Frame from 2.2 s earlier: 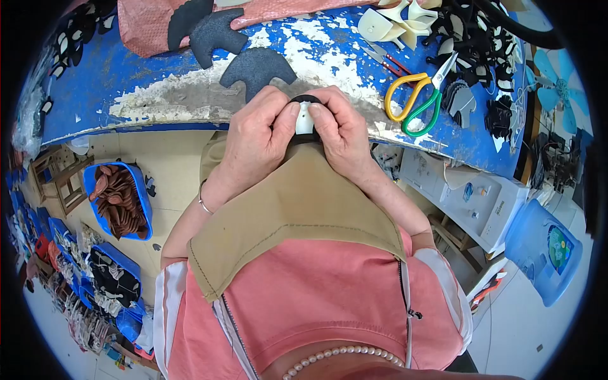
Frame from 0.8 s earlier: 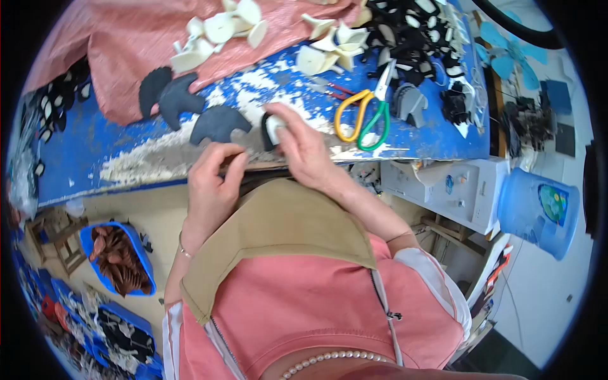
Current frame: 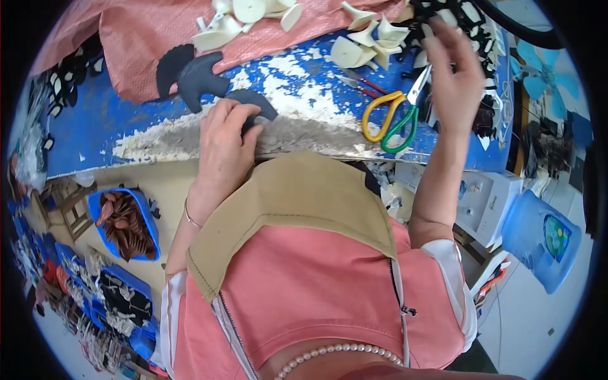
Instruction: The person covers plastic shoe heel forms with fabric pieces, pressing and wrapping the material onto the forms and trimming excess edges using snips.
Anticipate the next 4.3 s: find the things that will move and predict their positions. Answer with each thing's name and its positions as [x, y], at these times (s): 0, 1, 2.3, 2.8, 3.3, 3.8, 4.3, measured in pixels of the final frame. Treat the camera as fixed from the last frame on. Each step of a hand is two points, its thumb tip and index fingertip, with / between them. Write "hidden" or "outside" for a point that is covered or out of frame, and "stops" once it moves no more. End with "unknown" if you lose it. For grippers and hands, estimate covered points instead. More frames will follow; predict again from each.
dark fabric heel cover piece: [250, 104] [248, 122] [280, 119] [282, 134] [281, 130] [278, 135] [279, 135]
left hand: [251, 132]/[253, 115] [245, 125]/[248, 105] [273, 127]/[282, 101] [266, 126]/[273, 118] [260, 126]/[265, 123] [257, 126]/[264, 129] [262, 124]/[265, 126]
right hand: [431, 45]/[435, 23] [290, 100]/[289, 94] [285, 109]/[281, 109] [281, 124]/[280, 122] [282, 124]/[280, 115] [280, 129]/[275, 122] [279, 131]/[272, 122]

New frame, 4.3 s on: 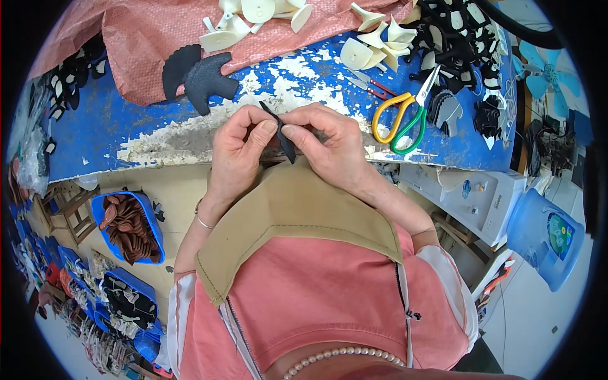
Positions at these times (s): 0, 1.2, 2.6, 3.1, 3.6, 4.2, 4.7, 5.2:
dark fabric heel cover piece: [282, 135] [285, 134] [283, 135] [285, 136] [286, 133] [292, 118] [400, 100] [335, 111]
dark fabric heel cover piece: hidden hidden hidden hidden hidden [280, 131] [267, 127] [251, 125]
left hand: [272, 125]/[275, 128] [271, 130]/[277, 123] [272, 133]/[276, 130] [274, 136]/[277, 134] [275, 136]/[275, 134] [265, 134]/[267, 131] [247, 147]/[247, 143] [308, 167]/[324, 155]
right hand: [290, 133]/[282, 123] [291, 129]/[283, 121] [290, 132]/[282, 125] [292, 129]/[286, 126] [293, 127]/[287, 125] [311, 112]/[304, 105] [407, 78]/[398, 67] [356, 94]/[347, 90]

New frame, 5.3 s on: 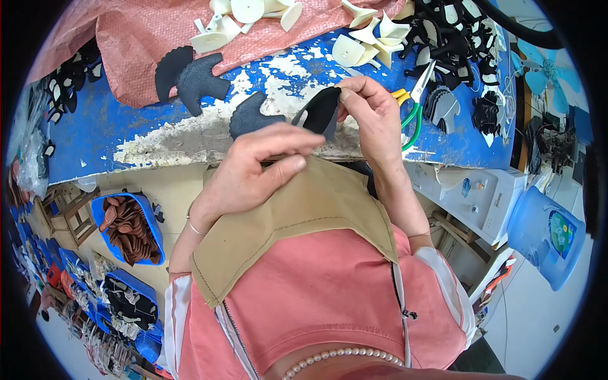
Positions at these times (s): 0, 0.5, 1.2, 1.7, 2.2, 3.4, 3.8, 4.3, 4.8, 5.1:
dark fabric heel cover piece: [321, 110] [283, 116] [280, 101] [272, 107] [214, 102] [266, 148] [254, 148] [248, 145] [228, 150] [224, 132]
white plastic heel form: hidden hidden hidden hidden hidden hidden hidden outside outside [296, 78]
left hand: [302, 158]/[320, 146] [279, 134]/[293, 117] [256, 119]/[274, 96] [262, 109]/[282, 88] [189, 103]/[209, 81] [257, 156]/[280, 146] [250, 153]/[272, 142] [237, 154]/[257, 148] [208, 148]/[234, 131] [199, 131]/[223, 107]
right hand: [341, 93]/[335, 88] [307, 111]/[297, 98] [299, 102]/[304, 87] [291, 108]/[291, 99] [293, 91]/[291, 87] [280, 32]/[277, 21] outside outside outside [313, 59]/[295, 63]

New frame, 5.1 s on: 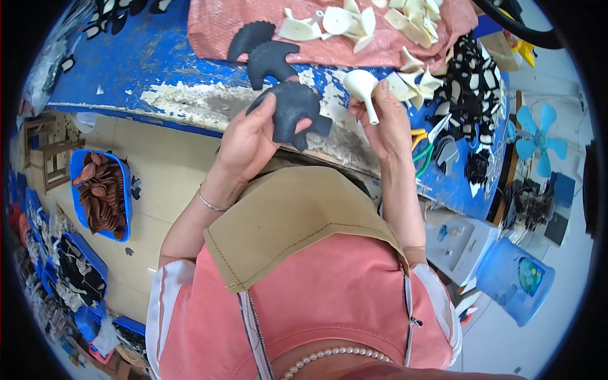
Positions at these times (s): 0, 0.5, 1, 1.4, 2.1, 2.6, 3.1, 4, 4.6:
dark fabric heel cover piece: [290, 106] [307, 112] [322, 103] [319, 103] [315, 97] [313, 99] [315, 101] [335, 140] [349, 139]
white plastic heel form: [362, 88] [362, 114] [354, 108] [343, 111] [335, 109] [335, 111] [331, 109] [341, 160] [349, 156]
left hand: [272, 95]/[294, 86] [286, 95]/[311, 85] [311, 98]/[326, 88] [314, 97]/[328, 88] [309, 98]/[326, 87] [314, 100]/[331, 89] [312, 117]/[326, 115] [324, 161]/[325, 162] [327, 155]/[333, 147]
right hand: [383, 80]/[363, 78] [380, 106]/[356, 96] [349, 118]/[364, 94] [334, 123]/[345, 101] [329, 120]/[339, 100] [328, 123]/[338, 102] [332, 124]/[337, 102] [338, 163]/[341, 149] [348, 152]/[346, 138]

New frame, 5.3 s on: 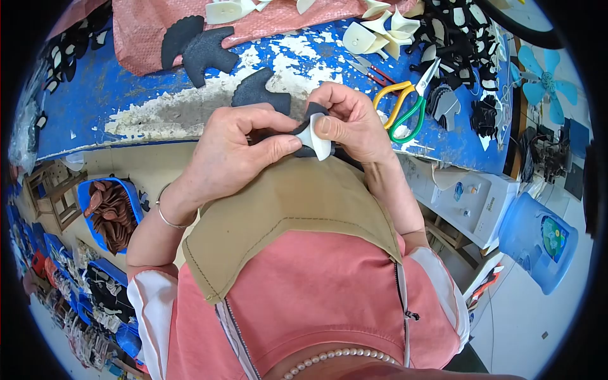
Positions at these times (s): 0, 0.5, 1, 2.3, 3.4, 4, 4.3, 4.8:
dark fabric heel cover piece: [309, 116] [317, 116] [308, 168] [296, 118] [282, 120] [254, 116] [244, 116] [263, 113]
white plastic heel form: [314, 137] [324, 136] [325, 157] [287, 97] [279, 99] [277, 96] [266, 96] [268, 103]
left hand: [292, 145]/[296, 136] [300, 141]/[308, 135] [303, 139]/[309, 164] [258, 111]/[258, 148] [285, 123]/[270, 74] [276, 110]/[276, 81] [269, 103]/[272, 74] [276, 123]/[283, 99]
right hand: [311, 129]/[308, 112] [321, 127]/[323, 111] [324, 147]/[317, 126] [338, 93]/[331, 59] [296, 113]/[294, 90] [290, 111]/[288, 97] [283, 112]/[284, 102] [274, 116]/[281, 103]

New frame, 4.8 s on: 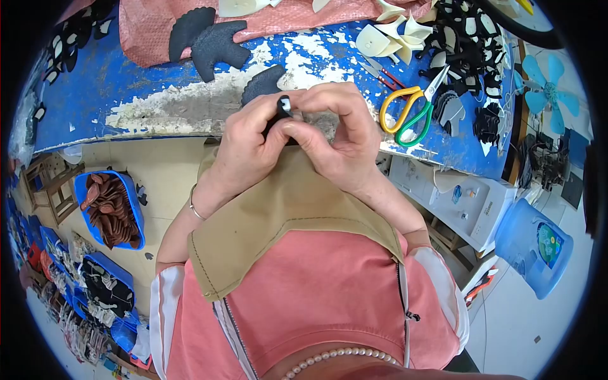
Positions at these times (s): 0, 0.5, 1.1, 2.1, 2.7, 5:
dark fabric heel cover piece: [279, 114] [288, 129] [269, 122] [258, 110] [264, 115] hidden
white plastic heel form: [285, 104] [293, 107] [275, 149] [258, 130] [261, 136] hidden
red-handled snips: [381, 73] [381, 73] [381, 73] [278, 130] [273, 133] hidden
left hand: [291, 124]/[299, 100] [287, 130]/[292, 118] [281, 129]/[294, 130] [250, 90]/[266, 96] [253, 99]/[265, 100] unknown
right hand: [293, 119]/[302, 106] [292, 119]/[303, 109] [329, 94]/[329, 81] [293, 138]/[287, 146] [287, 139]/[290, 157] unknown

